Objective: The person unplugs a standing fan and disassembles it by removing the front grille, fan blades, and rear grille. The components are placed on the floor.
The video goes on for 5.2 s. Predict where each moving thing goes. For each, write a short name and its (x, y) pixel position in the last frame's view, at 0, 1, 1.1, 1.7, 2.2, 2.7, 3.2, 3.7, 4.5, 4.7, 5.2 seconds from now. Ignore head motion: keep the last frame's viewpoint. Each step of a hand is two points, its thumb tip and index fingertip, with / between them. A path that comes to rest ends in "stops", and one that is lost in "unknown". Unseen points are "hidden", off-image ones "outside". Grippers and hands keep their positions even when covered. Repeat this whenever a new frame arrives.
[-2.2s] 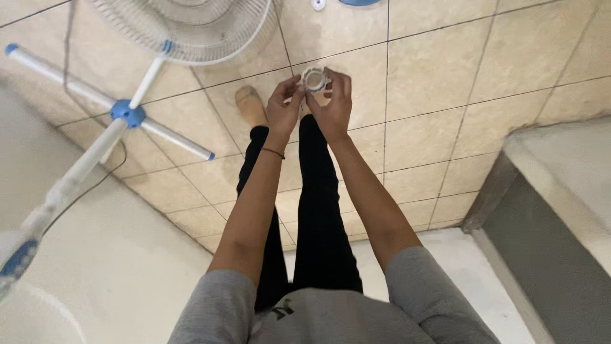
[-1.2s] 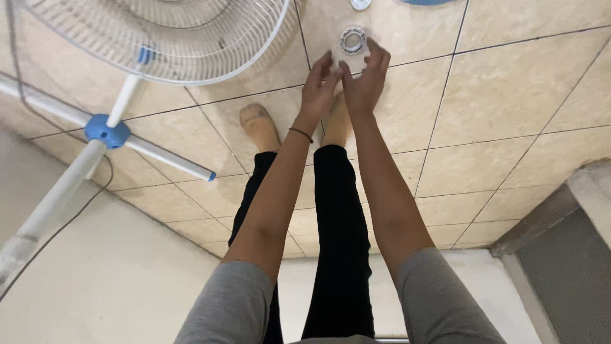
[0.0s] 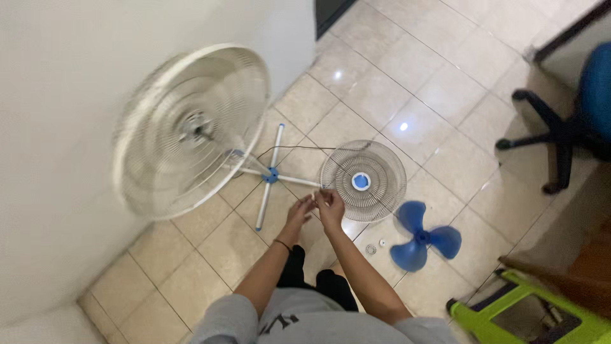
white rear fan grille: (194, 130) (194, 130) (227, 148) (243, 164) (307, 187) (365, 201) (353, 263) (341, 276) (341, 294) (340, 299) (344, 320)
left hand: (307, 202)/(311, 197) (152, 225)/(136, 214) (121, 207)/(107, 197) (158, 174)/(176, 151) (185, 179)/(183, 161) (319, 264)/(320, 246) (338, 292)/(331, 277) (335, 278)/(324, 273) (321, 276)/(319, 270) (314, 278)/(313, 272) (312, 285)/(311, 281)
right hand: (316, 194)/(319, 193) (208, 146)/(200, 154) (194, 147)/(192, 157) (207, 153)/(203, 152) (296, 173)/(290, 168) (341, 240)/(350, 239) (344, 294)/(348, 291) (333, 289)/(337, 284) (322, 282)/(326, 279) (318, 283)/(321, 281) (320, 284)/(322, 283)

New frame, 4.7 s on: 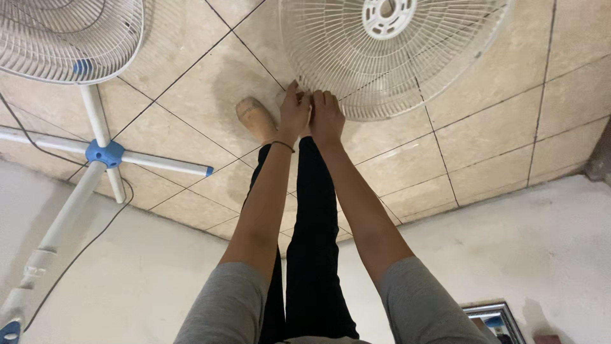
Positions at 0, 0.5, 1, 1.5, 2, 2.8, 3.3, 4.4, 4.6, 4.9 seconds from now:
white rear fan grille: (390, 11) outside stops
left hand: (307, 95)/(298, 81) (309, 116)/(307, 104) (311, 179)/(310, 162) (289, 294)/(287, 258) (211, 334)/(201, 300) outside outside outside outside (77, 330)/(73, 308)
right hand: (315, 104)/(315, 100) (314, 115)/(316, 112) (322, 198)/(328, 193) (306, 325)/(314, 315) outside outside outside outside outside outside

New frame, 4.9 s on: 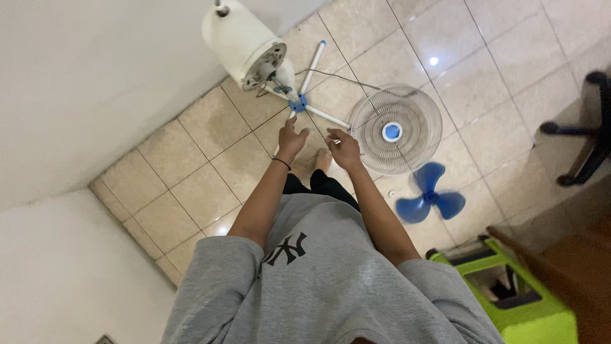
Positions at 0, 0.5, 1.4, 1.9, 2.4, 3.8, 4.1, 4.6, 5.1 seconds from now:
white rear fan grille: (378, 239) (378, 239) (378, 239) (378, 239) (305, 215) (339, 226) (368, 202) (361, 91) (362, 65)
left hand: (306, 128)/(298, 121) (302, 160)/(297, 163) (281, 208)/(279, 204) (268, 201)/(265, 197) (259, 193)/(256, 185) (261, 217)/(267, 203) (276, 223)/(279, 204) (269, 174)/(266, 156) (250, 147)/(247, 131)
right hand: (326, 139)/(328, 131) (314, 176)/(316, 176) (286, 222)/(282, 220) (269, 216)/(266, 213) (252, 211)/(248, 208) (262, 239)/(267, 239) (297, 253)/(298, 249) (315, 205)/(311, 205) (376, 99)/(391, 91)

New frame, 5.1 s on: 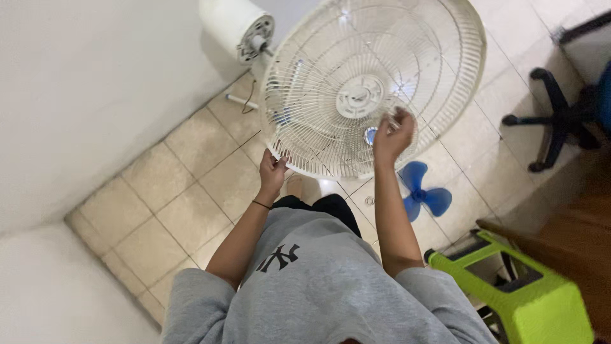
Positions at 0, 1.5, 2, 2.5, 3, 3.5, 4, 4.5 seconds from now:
white rear fan grille: (363, 96) (247, 9) (241, 6) (242, 4) (239, 2) (241, 2) (245, 9) (237, 3)
left hand: (284, 159)/(280, 147) (256, 126)/(243, 123) (252, 119)/(239, 116) (245, 116)/(233, 112) (239, 115)/(228, 111) (238, 112)/(228, 110) (244, 119)/(233, 116) (241, 116)/(228, 113)
right hand: (384, 117)/(394, 111) (269, 34)/(271, 8) (265, 25)/(266, 1) (265, 24)/outside (260, 26)/outside (261, 25)/outside (265, 31)/(267, 6) (249, 29)/outside

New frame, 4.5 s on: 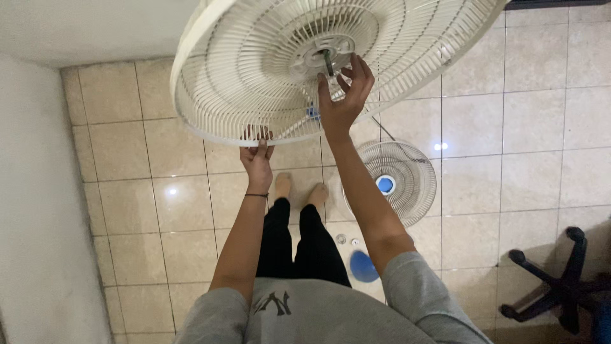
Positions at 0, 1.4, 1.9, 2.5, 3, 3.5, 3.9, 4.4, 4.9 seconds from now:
white rear fan grille: (325, 55) (330, 63) (332, 64) (332, 67) (330, 67) (332, 68) (329, 64) (331, 68) (332, 69)
left hand: (264, 141)/(252, 128) (261, 136)/(252, 125) (271, 142)/(258, 142) (321, 87)/(322, 91) (318, 91)/(317, 84) (301, 99)/(301, 80) (301, 101)/(304, 70) (303, 104)/(307, 73) (309, 108)/(309, 82)
right hand: (323, 77)/(352, 55) (319, 79)/(356, 62) (320, 73)/(357, 60) (323, 78)/(358, 60) (324, 75)/(355, 65) (318, 78)/(360, 60) (343, 78)/(355, 58) (342, 80)/(354, 67) (350, 76)/(360, 64)

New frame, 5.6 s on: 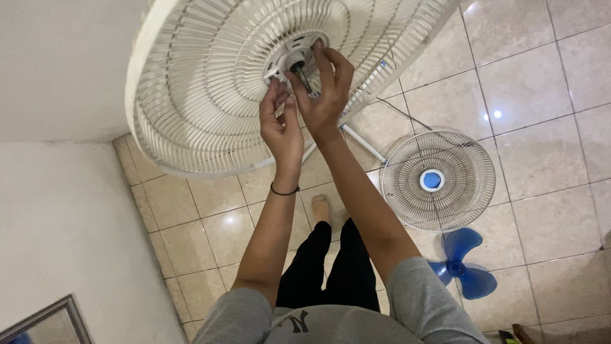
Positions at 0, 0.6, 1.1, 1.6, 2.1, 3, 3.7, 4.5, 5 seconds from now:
left hand: (288, 98)/(276, 81) (285, 87)/(281, 78) (278, 94)/(268, 75) (283, 99)/(273, 63) (288, 98)/(284, 54) (289, 96)/(287, 49) (273, 109)/(249, 74) (269, 110)/(245, 74) (268, 111)/(246, 73)
right hand: (289, 72)/(317, 45) (288, 74)/(309, 54) (298, 78)/(319, 49) (298, 77)/(316, 61) (318, 57)/(312, 66) (315, 56)/(308, 66) (321, 61)/(314, 69) (319, 63)/(311, 70) (324, 78)/(323, 73)

